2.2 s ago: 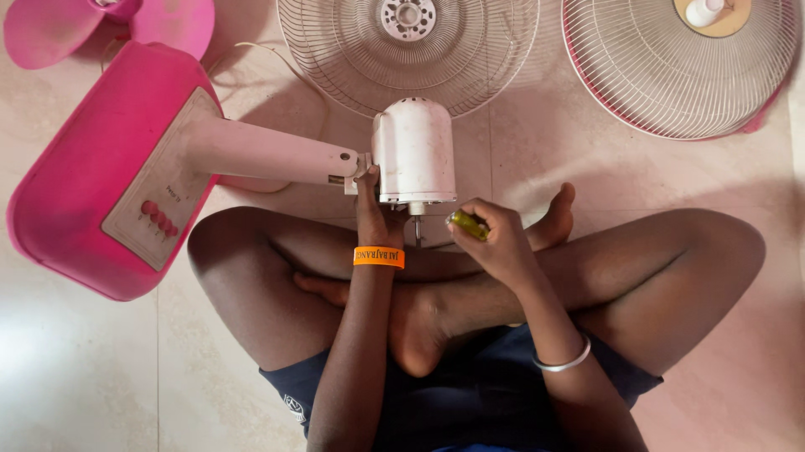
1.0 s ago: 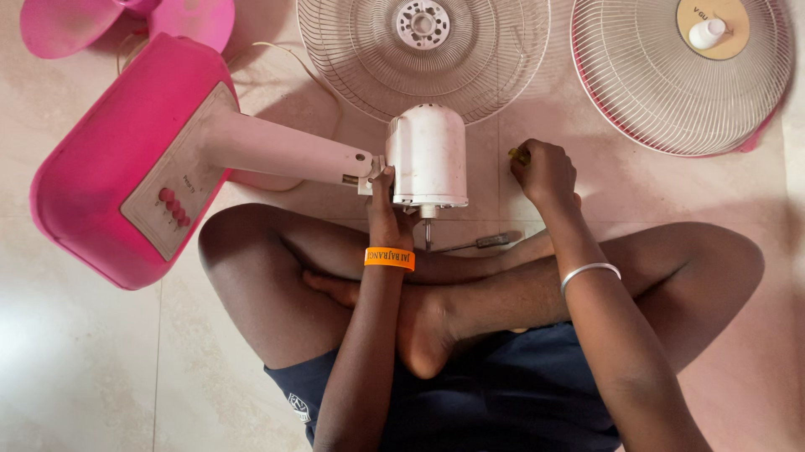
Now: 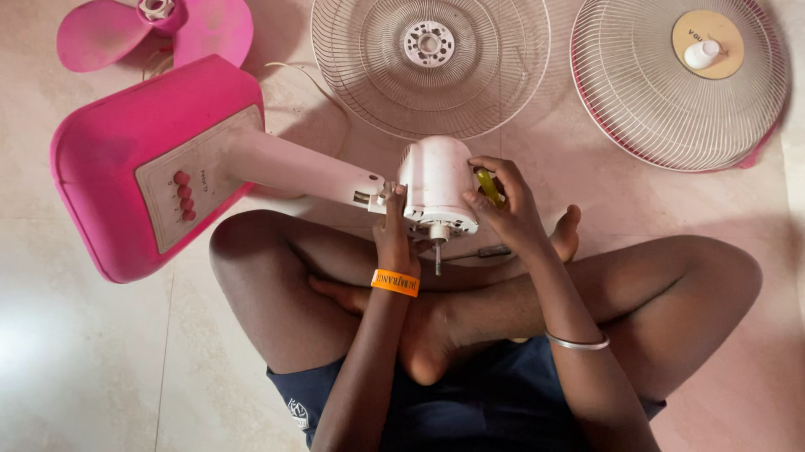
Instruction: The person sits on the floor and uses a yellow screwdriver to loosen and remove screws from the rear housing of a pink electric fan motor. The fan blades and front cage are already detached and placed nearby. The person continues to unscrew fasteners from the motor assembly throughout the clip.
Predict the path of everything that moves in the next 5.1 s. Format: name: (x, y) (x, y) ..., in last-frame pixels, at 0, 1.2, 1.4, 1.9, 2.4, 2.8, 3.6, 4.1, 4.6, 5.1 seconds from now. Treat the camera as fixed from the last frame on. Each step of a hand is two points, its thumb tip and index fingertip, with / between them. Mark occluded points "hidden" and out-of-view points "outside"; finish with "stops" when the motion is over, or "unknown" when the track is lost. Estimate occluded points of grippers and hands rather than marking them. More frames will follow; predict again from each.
yellow screwdriver: (488, 187) (479, 182) (479, 181) (507, 175) (549, 209) (536, 242) (463, 239) (451, 236) stops
pink and white fan body with motor: (277, 164) (281, 154) (280, 153) (283, 150) (285, 148) (290, 148) stops
left hand: (396, 191)/(409, 189) (405, 208)/(417, 197) (407, 196)/(443, 189) (397, 193)/(446, 186) (401, 189)/(449, 182) (403, 186)/(454, 180) (411, 185)/(458, 183) (415, 188)/(456, 186) (413, 187)/(450, 183) (413, 186)/(444, 181)
right hand: (467, 197)/(474, 163) (460, 204)/(465, 165) (460, 202)/(465, 165) (482, 177)/(489, 150) (556, 214)/(560, 164) (562, 211)/(526, 182) (460, 262)/(479, 251) (447, 258)/(465, 250) stops

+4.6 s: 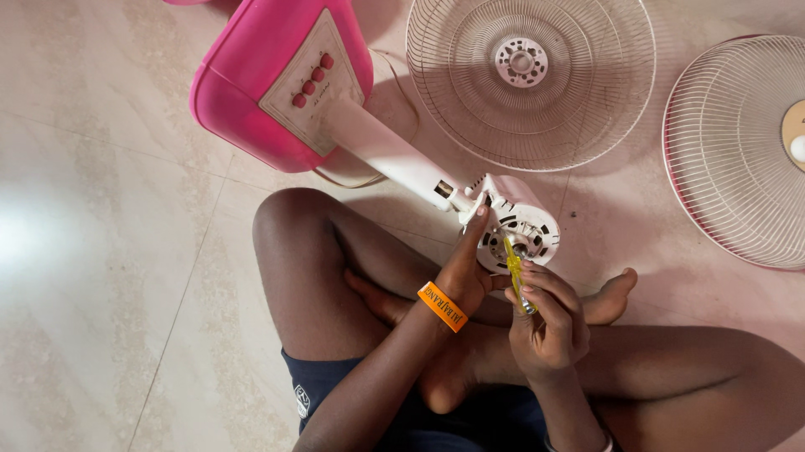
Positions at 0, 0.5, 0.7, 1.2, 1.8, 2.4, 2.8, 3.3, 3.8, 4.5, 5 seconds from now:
left hand: (478, 210)/(509, 215) (480, 210)/(503, 212) (481, 209)/(506, 212) (480, 209)/(501, 211) (483, 207)/(507, 209) (482, 209)/(490, 212) (482, 209)/(498, 209) stops
right hand: (502, 288)/(527, 288) (501, 288)/(525, 286) (501, 288)/(522, 285) (491, 283)/(506, 280) (506, 287)/(498, 278) (514, 294)/(524, 285) (507, 302)/(518, 285) (519, 296)/(529, 287) (504, 300)/(511, 297) (494, 302)/(507, 301) (485, 301)/(501, 303)

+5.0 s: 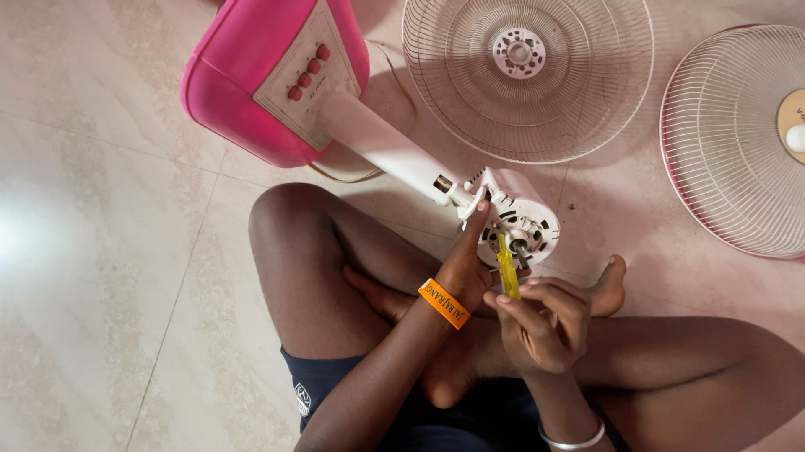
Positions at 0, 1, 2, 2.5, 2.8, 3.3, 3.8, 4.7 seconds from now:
yellow screwdriver: (507, 267) (507, 256) (502, 264) (515, 259) (517, 259) (521, 258) stops
left hand: (479, 203)/(500, 205) (482, 203)/(499, 204) (479, 204)/(494, 211) (479, 207)/(504, 211) (478, 208)/(504, 210) (476, 206)/(513, 212) (473, 209)/(514, 214) (474, 212)/(507, 223)
right hand: (484, 295)/(501, 297) (506, 278)/(507, 275) (486, 293)/(495, 285) (516, 283)/(522, 273) (507, 281)/(524, 275) (520, 285)/(523, 279) (517, 282)/(532, 281) (513, 271)/(523, 277)

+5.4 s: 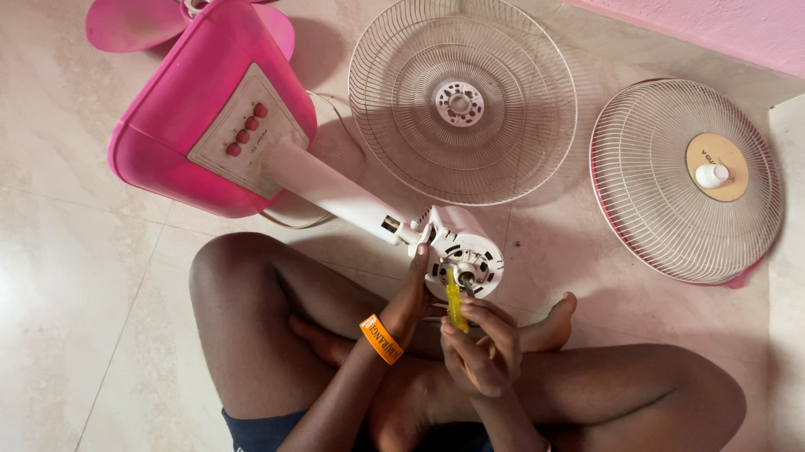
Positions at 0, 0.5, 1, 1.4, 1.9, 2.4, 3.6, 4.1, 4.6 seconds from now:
yellow screwdriver: (454, 299) (459, 294) (456, 296) (468, 294) (464, 298) (466, 285) (455, 306) (467, 310) (457, 298)
pink and white fan body with motor: (312, 178) (314, 177) (314, 179) (314, 177) (317, 180) (318, 178) (320, 193) (322, 188) (309, 187)
left hand: (420, 245)/(454, 256) (422, 246)/(457, 259) (420, 247)/(447, 252) (422, 247)/(444, 251) (423, 246)/(438, 247) (421, 243)/(439, 242) (422, 252)/(440, 245) (430, 246)/(440, 283) (427, 263)/(430, 275)
right hand: (438, 324)/(447, 326) (448, 321)/(457, 320) (454, 320)/(452, 314) (465, 316)/(469, 316) (464, 318)/(488, 317) (477, 297)/(491, 285) (460, 313)/(471, 297) (470, 316)/(481, 311) (465, 315)/(472, 311)

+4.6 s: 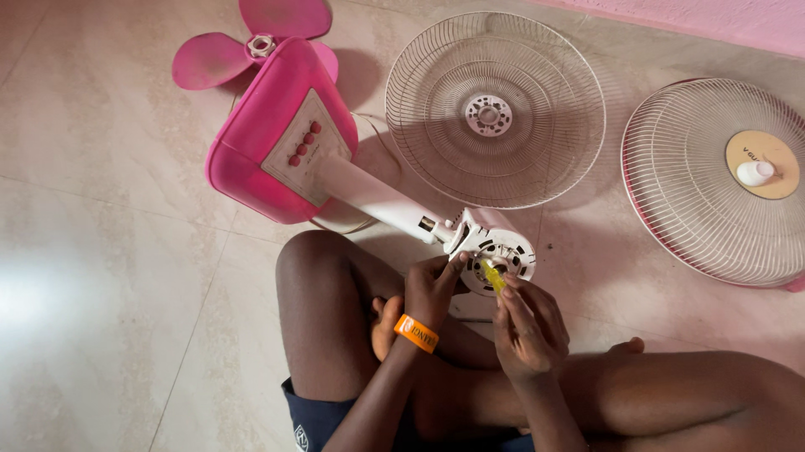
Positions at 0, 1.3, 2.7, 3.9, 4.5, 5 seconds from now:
left hand: (464, 254)/(468, 268) (476, 259)/(460, 270) stops
right hand: (502, 294)/(507, 287) (493, 302)/(498, 297) (493, 299)/(503, 292) (499, 297)/(495, 294) (484, 308)/(490, 288) (482, 310)/(491, 300)

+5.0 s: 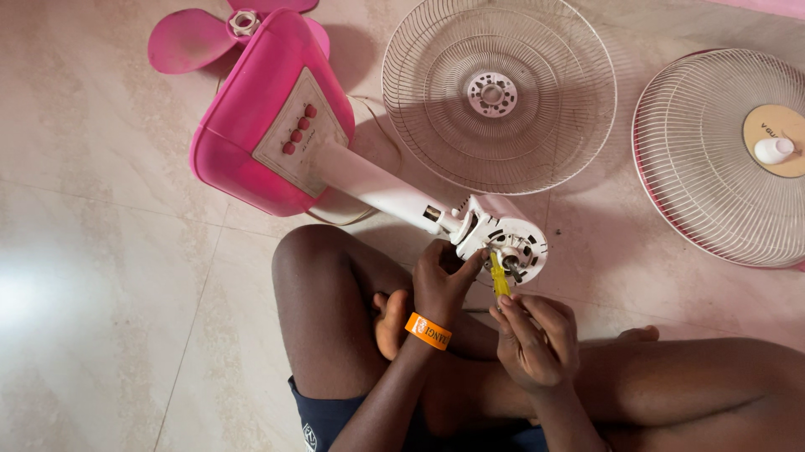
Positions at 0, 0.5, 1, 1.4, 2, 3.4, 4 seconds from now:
right hand: (491, 306)/(501, 297) (501, 304)/(497, 296) (502, 301)/(510, 297) (507, 300)/(519, 293) (494, 310)/(507, 295) (468, 313)/(498, 308) (496, 299)/(501, 290)

